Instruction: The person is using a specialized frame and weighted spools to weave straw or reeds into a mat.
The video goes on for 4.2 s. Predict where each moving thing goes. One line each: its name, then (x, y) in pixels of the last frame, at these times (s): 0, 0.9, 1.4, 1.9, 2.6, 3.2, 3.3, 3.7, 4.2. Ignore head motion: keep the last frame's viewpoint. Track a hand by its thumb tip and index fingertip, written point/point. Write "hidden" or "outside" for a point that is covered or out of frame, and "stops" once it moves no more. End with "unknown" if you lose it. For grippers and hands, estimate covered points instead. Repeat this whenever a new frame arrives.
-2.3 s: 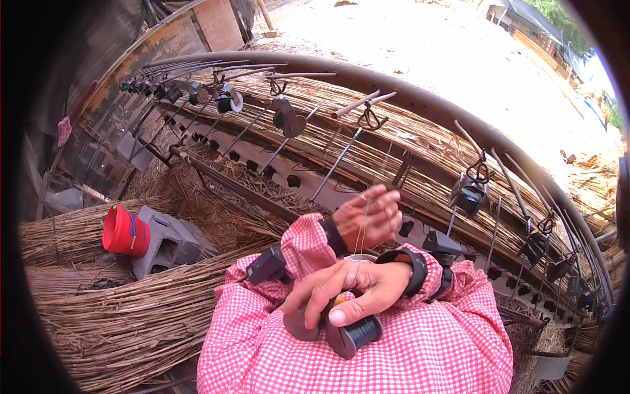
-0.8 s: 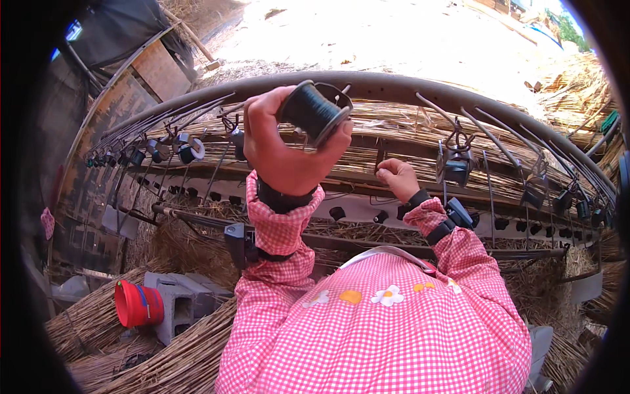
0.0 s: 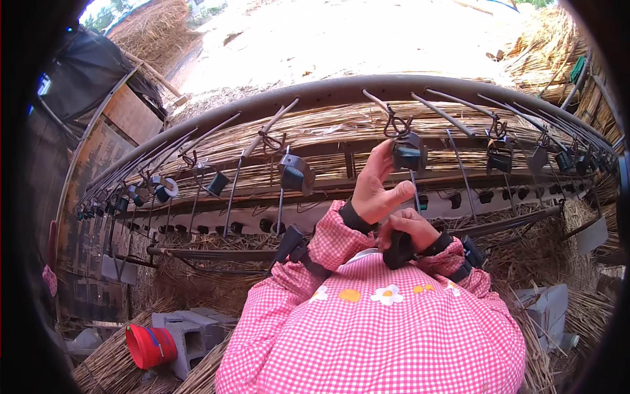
dark twine spool in metal holder: (408, 155) (373, 272) (407, 141) (370, 137) (334, 268) (391, 274) (393, 237) (384, 124) (376, 160)
dark twine spool in metal holder: (399, 251) (409, 255) (391, 153) hidden hidden (421, 288) (418, 231) (368, 135) hidden
left hand: (415, 191)/(399, 144) (392, 218)/(389, 192) (381, 173)/(386, 163) (379, 145)/(363, 126) (356, 284)/(330, 231) (383, 182)/(382, 165) (356, 176)/(350, 167) (350, 134)/(347, 123) (383, 174)/(372, 148)
right hand: (392, 222)/(382, 235) (390, 226)/(376, 250) (414, 135)/(399, 136) (375, 148)/(367, 149) (375, 138)/(377, 141) (411, 260)/(371, 271) (405, 190)/(377, 210) (390, 126)/(378, 122) (393, 144)/(385, 154)

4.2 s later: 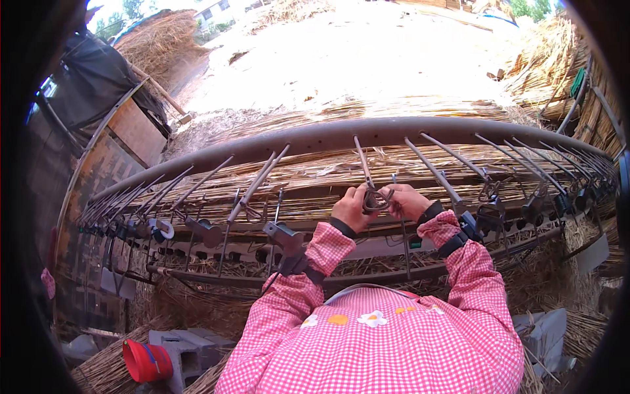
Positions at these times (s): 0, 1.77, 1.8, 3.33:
dark twine spool in metal holder: (371, 201) (413, 220) stops
left hand: (378, 214)/(368, 188) (414, 271)/(410, 248) (415, 274)/(415, 256) (459, 237)/(439, 193)
right hand: (389, 185)/(381, 194) (399, 225)/(398, 226) (392, 232)/(391, 234) (469, 269)/(459, 291)

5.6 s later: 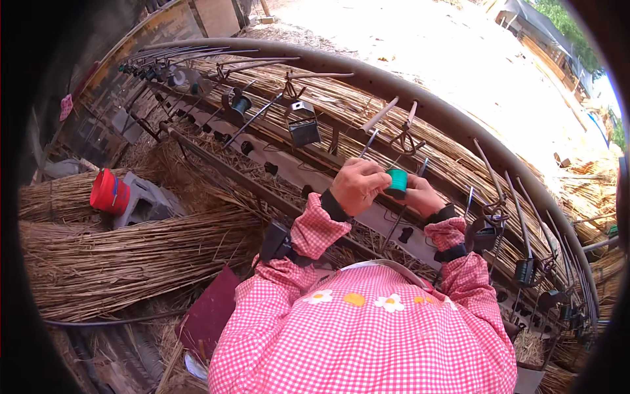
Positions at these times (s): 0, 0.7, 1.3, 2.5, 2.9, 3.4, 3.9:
dark twine spool in metal holder: (396, 195) (341, 312) (422, 166) (361, 277) (396, 255) (427, 156) (402, 152)
green twine spool in metal holder: (396, 181) (297, 306) (405, 157) (334, 252) (392, 268) (413, 152) (382, 159)
left hand: (385, 182)/(389, 178) (371, 226)/(378, 217) (383, 154)/(391, 140) (298, 286)/(319, 213) (377, 160)/(390, 161) (419, 163)/(411, 131) (402, 169)/(391, 140)
right hand: (401, 190)/(394, 179) (327, 308)/(307, 304) (440, 155)/(419, 147) (380, 252)/(353, 238) (409, 212)/(386, 225) (428, 155)/(422, 150) (411, 148)/(394, 153)

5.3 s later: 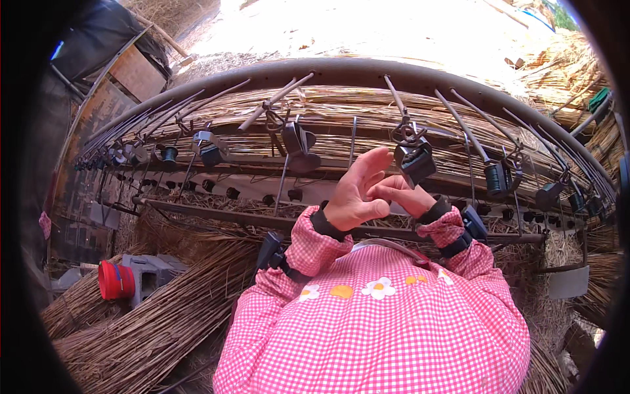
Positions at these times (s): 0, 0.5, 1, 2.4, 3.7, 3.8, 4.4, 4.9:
dark twine spool in metal holder: (415, 161) (445, 192) (348, 308) (361, 235) (406, 121) (404, 118) (418, 186) (395, 182)
dark twine spool in metal holder: hidden (439, 240) (399, 279) hidden (390, 123) (387, 121) (409, 155) hidden
left hand: (387, 207)/(384, 151) (450, 155)/(452, 172) (402, 221)/(409, 208) (371, 248)/(373, 217) (374, 113)/(373, 107) (400, 139)/(384, 97) (424, 193)/(415, 154) (401, 208)/(387, 160)
right hand: (381, 190)/(372, 198) (447, 194)/(412, 213) (362, 248)/(339, 291) (398, 122)/(399, 121) (416, 123)/(401, 118) (407, 118)/(394, 115) (408, 148)/(407, 145) (425, 160)/(432, 161)

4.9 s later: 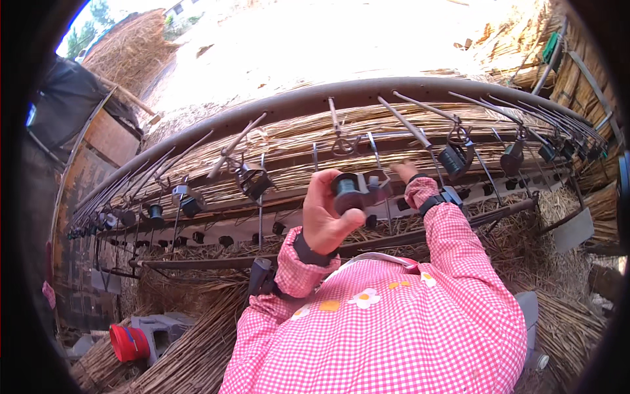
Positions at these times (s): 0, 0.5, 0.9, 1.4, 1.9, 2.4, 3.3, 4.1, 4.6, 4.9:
dark twine spool in metal holder: (352, 192) (345, 171) stops
dark twine spool in metal holder: (456, 159) (466, 154) (460, 171) (515, 255) (438, 162) (424, 133) (396, 172) (444, 327) (510, 253) (416, 124)
dark twine spool in metal holder: hidden hidden (459, 249) (509, 243) (453, 170) hidden hidden hidden (514, 231) (418, 137)
left hand: (366, 213)/(344, 175) (451, 191)/(427, 138) (418, 162)/(434, 148) (413, 228)/(398, 209) (437, 207)/(432, 205) (437, 148)/(407, 116) (405, 185)/(393, 154) (451, 355)/(408, 318) (411, 192)/(405, 182) (413, 147)/(406, 130)
right hand: (393, 165)/(401, 164) (406, 243)/(402, 242) (446, 231)/(420, 216) (496, 214)/(496, 237) (461, 133)/(430, 147) (424, 129)/(411, 134) (395, 138)/(396, 136) (463, 234)/(443, 245) (497, 206)/(492, 240) (410, 127)/(399, 129)

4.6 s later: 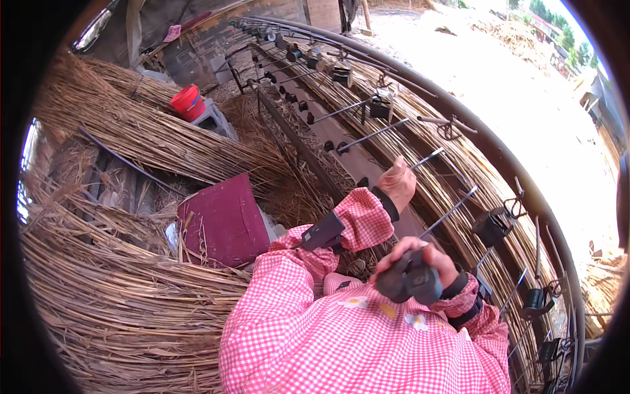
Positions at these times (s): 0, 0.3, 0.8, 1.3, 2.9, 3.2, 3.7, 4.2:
dark twine spool in metal holder: (396, 283) (479, 184) (432, 182) (425, 142) (437, 156) stops
dark twine spool in metal holder: (423, 284) (472, 197) hidden hidden hidden hidden hidden hidden
dark twine spool in metal holder: (492, 227) (492, 227) (492, 227) (492, 227) (436, 343) (443, 322) (428, 305) (416, 298)
left hand: (416, 196)/(420, 184) (453, 180)/(462, 169) (438, 200)/(440, 166) (454, 159)/(434, 117) (453, 200)/(455, 201) (460, 194)/(462, 194) (463, 216)/(466, 211) (481, 209)/(475, 202)
right hand: (435, 242)/(402, 255) (474, 183)/(466, 176) (457, 185)/(449, 189) (464, 220)/(466, 217) (454, 364)/(442, 364) (448, 365)/(436, 359) (439, 351)/(426, 345) (433, 344)/(420, 340)

